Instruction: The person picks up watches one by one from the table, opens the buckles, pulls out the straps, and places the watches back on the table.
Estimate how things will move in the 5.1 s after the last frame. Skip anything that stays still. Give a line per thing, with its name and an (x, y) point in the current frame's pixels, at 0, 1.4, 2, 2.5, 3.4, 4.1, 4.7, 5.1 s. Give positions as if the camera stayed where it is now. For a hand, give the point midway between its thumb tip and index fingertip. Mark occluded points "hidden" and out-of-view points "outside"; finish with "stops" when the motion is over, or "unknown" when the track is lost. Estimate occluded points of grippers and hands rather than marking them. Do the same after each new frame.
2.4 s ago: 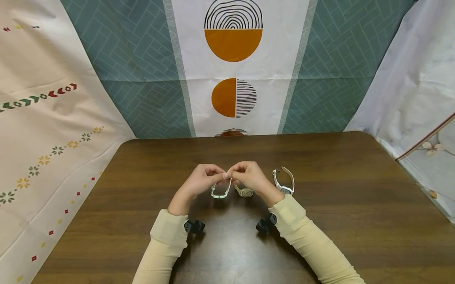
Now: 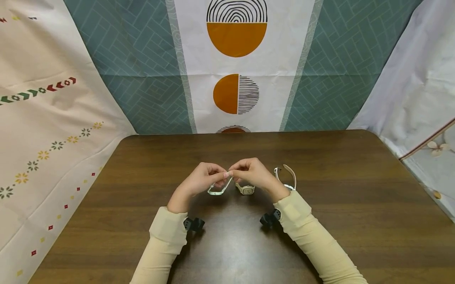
mint green wristwatch: (216, 192) (218, 192) (220, 191) (220, 190) (222, 186) (222, 186) (226, 194) (225, 190)
left hand: (226, 177) (224, 175) (228, 172) (228, 173) (229, 168) (227, 168) (228, 173) (222, 169)
right hand: (227, 173) (230, 163) (231, 162) (230, 162) (232, 157) (232, 158) (230, 160) (231, 165)

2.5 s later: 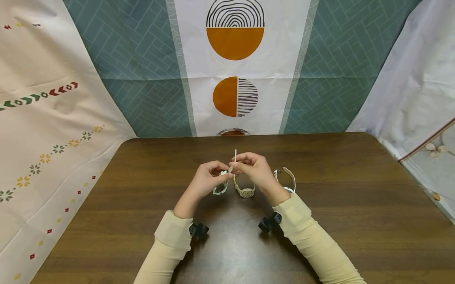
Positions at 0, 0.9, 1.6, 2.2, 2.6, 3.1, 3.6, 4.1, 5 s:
left hand: (228, 174) (229, 169) (227, 170) (228, 175) (223, 170) (222, 169) (220, 166) (215, 163) (207, 159)
right hand: (230, 163) (232, 158) (231, 159) (230, 161) (231, 167) (225, 175) (224, 177) (222, 179) (226, 177)

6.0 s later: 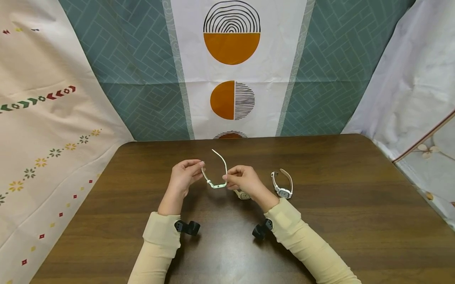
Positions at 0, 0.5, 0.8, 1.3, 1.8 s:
mint green wristwatch: (218, 186) (213, 190) (209, 191) (204, 195) (201, 198)
left hand: (200, 163) (197, 165) (195, 166) (193, 171) (193, 175)
right hand: (222, 178) (216, 182) (213, 184) (208, 189) (205, 193)

